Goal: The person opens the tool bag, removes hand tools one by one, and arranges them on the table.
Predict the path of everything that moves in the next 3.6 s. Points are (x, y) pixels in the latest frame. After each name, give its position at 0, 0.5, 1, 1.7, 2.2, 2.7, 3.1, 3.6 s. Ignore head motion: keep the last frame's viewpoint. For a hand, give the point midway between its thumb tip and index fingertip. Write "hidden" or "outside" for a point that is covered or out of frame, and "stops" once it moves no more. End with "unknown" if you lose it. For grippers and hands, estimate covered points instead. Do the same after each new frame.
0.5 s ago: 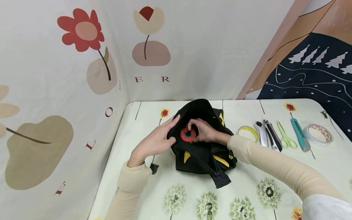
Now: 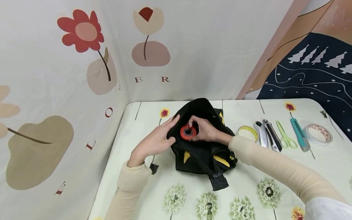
red tape roll: (188, 133) (190, 130) (197, 127) (219, 120) (247, 111) (269, 110) (287, 112) (306, 116)
right hand: (186, 134) (188, 133) (196, 130) (221, 125) (248, 116) (270, 115) (287, 117) (303, 119)

